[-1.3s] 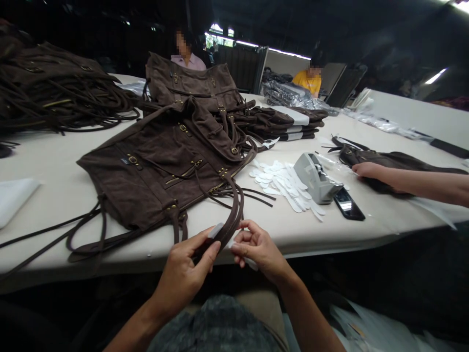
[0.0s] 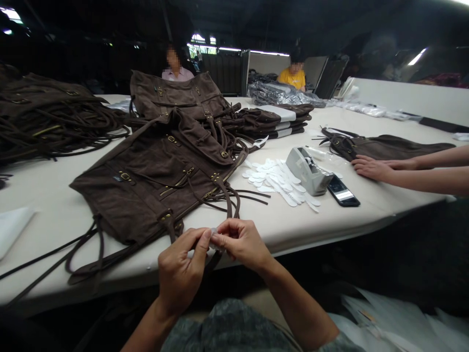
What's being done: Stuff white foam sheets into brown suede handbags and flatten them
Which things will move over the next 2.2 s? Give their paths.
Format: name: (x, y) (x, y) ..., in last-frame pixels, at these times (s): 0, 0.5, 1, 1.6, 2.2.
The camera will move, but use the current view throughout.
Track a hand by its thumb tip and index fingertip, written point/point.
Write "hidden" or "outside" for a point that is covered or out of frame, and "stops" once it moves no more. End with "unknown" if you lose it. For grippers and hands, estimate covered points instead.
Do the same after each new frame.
white serrated plastic tie: (213, 233) (221, 235) (224, 234) (221, 243) (224, 232)
left hand: (209, 235)/(214, 236) (212, 241)/(222, 234) (214, 239)/(225, 235) (213, 234)/(213, 240) (212, 224)/(211, 231)
right hand: (208, 239)/(215, 239) (214, 237)/(213, 238) (218, 236)/(220, 241) (234, 234)/(234, 243) (236, 229)/(242, 250)

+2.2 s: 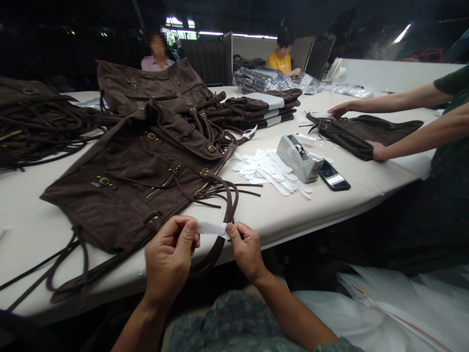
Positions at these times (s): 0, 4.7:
brown suede handbag: (139, 176) (160, 205)
left hand: (199, 224)/(200, 231) (213, 182)/(215, 174)
right hand: (227, 226)/(235, 246) (233, 179)/(235, 184)

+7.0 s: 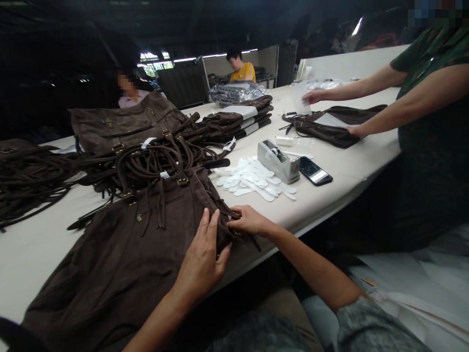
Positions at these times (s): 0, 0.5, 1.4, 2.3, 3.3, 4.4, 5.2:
brown suede handbag: (136, 259) (139, 255) (133, 253) (126, 250) (121, 259) (144, 255) (132, 259)
left hand: (226, 242)/(218, 212) (222, 241)/(222, 215) (230, 239)/(227, 220) (225, 245)/(227, 232) (227, 248)/(227, 229) (188, 258)/(185, 238) (127, 294)/(120, 294)
right hand: (227, 225)/(222, 217) (224, 206)/(220, 192) (228, 259)/(228, 252) (210, 188)/(204, 185) (223, 175)/(213, 173) (234, 247)/(249, 254) (207, 254)/(219, 244)

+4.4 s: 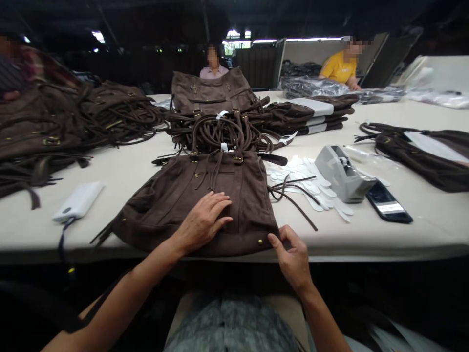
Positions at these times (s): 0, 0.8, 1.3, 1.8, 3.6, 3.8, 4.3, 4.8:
brown suede handbag: (202, 203) (192, 202) (180, 196) (209, 198) (211, 180) (207, 182) (199, 192) (200, 198)
left hand: (230, 222)/(232, 205) (182, 225)/(176, 222) (185, 244)/(170, 239) (175, 209)/(170, 209) unknown
right hand: (271, 233)/(282, 247) (248, 227)/(260, 224) unknown

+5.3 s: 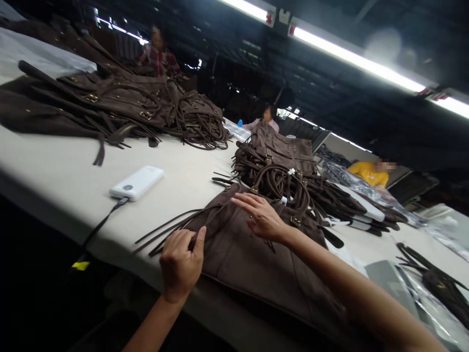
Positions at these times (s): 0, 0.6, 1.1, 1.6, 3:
brown suede handbag: (253, 254) (245, 250) (241, 246) (241, 246) (252, 241)
left hand: (204, 232)/(199, 242) (189, 231)/(188, 241) (184, 227)/(183, 243) (182, 228)/(181, 244) (229, 229)/(239, 219)
right hand: (249, 221)/(232, 201) (230, 200)/(227, 202) (225, 196)/(230, 195) (236, 183)/(234, 187) (208, 190)/(210, 182)

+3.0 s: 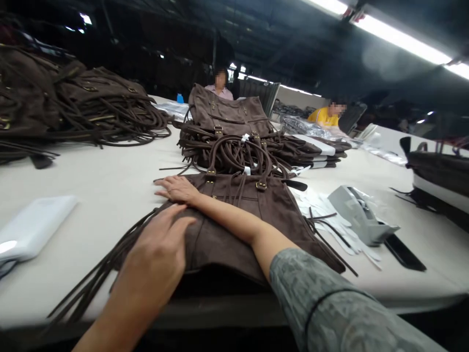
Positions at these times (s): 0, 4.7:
brown suede handbag: (224, 227) (235, 229)
left hand: (180, 236)/(192, 217) (255, 288)/(268, 257)
right hand: (155, 195)/(155, 185) outside/(421, 321)

